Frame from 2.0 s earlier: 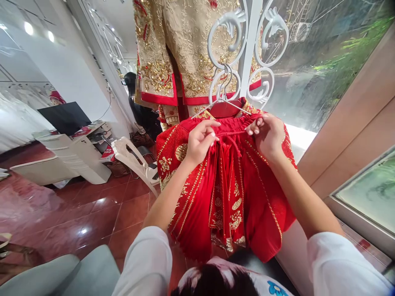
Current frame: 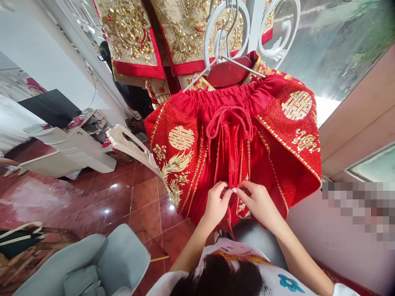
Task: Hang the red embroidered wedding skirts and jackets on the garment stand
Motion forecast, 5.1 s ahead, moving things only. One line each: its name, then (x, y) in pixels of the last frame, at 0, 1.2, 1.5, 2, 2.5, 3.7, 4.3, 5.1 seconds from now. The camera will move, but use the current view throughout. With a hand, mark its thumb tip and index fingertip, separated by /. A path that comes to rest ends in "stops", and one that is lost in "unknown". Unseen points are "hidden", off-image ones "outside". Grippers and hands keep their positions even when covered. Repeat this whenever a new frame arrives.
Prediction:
red embroidered wedding skirt: (232, 146) (231, 149) (230, 151) (230, 154) (232, 153) stops
left hand: (231, 188)/(230, 194) (223, 185)/(227, 189) (223, 181)/(226, 185) (228, 177)/(231, 179) (228, 176)/(231, 181) (232, 185)/(233, 181) (221, 164)/(214, 155) (211, 157)/(214, 155)
right hand: (235, 188)/(236, 195) (229, 181)/(230, 190) (227, 176)/(226, 183) (224, 150)/(223, 158) (226, 119)/(226, 128) (231, 174)/(236, 184) (236, 163)/(251, 146) (236, 154)/(235, 155)

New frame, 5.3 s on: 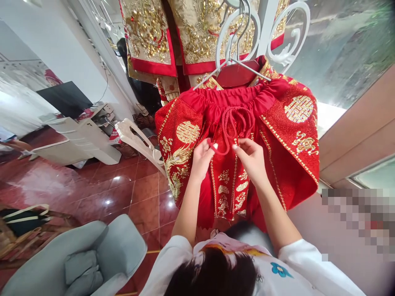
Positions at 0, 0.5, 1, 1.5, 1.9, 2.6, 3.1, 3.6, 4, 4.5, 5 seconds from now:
red embroidered wedding skirt: (235, 148) (234, 150) (233, 151) (234, 153) (235, 156) (235, 153) (234, 154) (234, 154) (235, 158) (236, 156) (238, 157)
left hand: (219, 143)/(216, 142) (215, 125)/(209, 142) (211, 132)/(216, 136) (219, 150)/(217, 145) (242, 136)/(244, 133) (242, 140)/(240, 143) (223, 155)/(223, 151) (225, 127)/(222, 130) (213, 135)/(217, 135) (200, 161)/(198, 153) (201, 176)/(203, 172)
right hand: (231, 144)/(234, 146) (231, 126)/(233, 138) (234, 137)/(232, 145) (249, 127)/(249, 128) (258, 128)/(258, 131) (253, 136)/(247, 136) (247, 135)/(245, 132) (250, 125)/(248, 121) (249, 129)/(244, 127) (245, 146)/(245, 150) (215, 140)/(216, 147)

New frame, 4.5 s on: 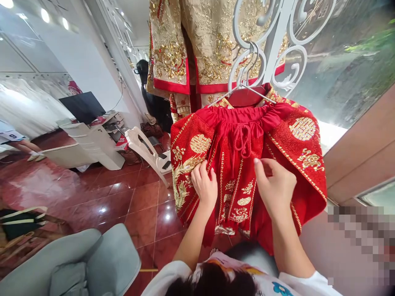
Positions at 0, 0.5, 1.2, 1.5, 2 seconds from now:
red embroidered wedding skirt: (244, 169) (246, 169) (240, 171) (240, 171) (229, 161)
left hand: (209, 172)/(207, 164) (208, 186)/(211, 183) (201, 194)/(204, 191) (216, 184)/(217, 181) (275, 128)/(265, 120)
right hand: (253, 160)/(252, 164) (225, 153)/(225, 159) (243, 163)/(243, 170) (283, 164)/(295, 152) (271, 171)/(270, 158)

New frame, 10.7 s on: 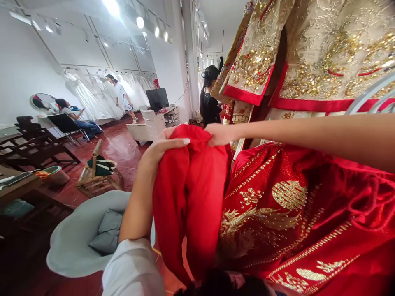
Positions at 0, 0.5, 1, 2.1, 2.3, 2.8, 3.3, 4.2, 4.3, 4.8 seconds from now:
red embroidered wedding skirt: (290, 206) (289, 202) (307, 211) (332, 226) (328, 230) (329, 225) (358, 259) outside outside outside
white wire hanger: hidden hidden (329, 132) outside outside outside hidden outside outside outside
left hand: (193, 144)/(192, 139) (181, 150)/(181, 153) (240, 142)/(236, 145) (256, 155)/(247, 148) (257, 152)/(249, 147) (251, 128)/(239, 128) (275, 139)/(261, 136) unknown
right hand: (209, 145)/(204, 145) (211, 137)/(206, 140) (255, 113)/(252, 113) unknown

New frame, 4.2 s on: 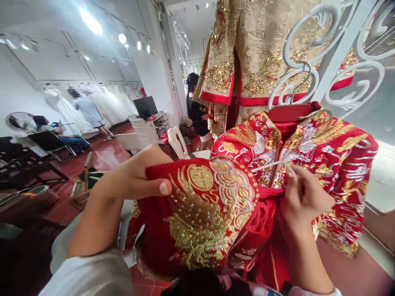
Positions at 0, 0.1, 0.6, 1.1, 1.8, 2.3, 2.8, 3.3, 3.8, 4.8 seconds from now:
red embroidered wedding skirt: (225, 222) (226, 224) (213, 212) (230, 234) (229, 237) (232, 233) (234, 228) (262, 208) (258, 184) (257, 171)
white wire hanger: (282, 163) (294, 160) (271, 157) (291, 169) (305, 222) (289, 195) (277, 173) (292, 128) (272, 98) (273, 99)
left hand: (176, 183)/(159, 188) (181, 188)/(164, 193) (158, 120)/(149, 126) (186, 195)/(175, 174) (213, 186)/(182, 179) unknown
right hand: (287, 174)/(285, 164) (294, 173)/(293, 164) (272, 169)/(266, 161) (296, 184)/(291, 177) (251, 188)/(252, 178) unknown

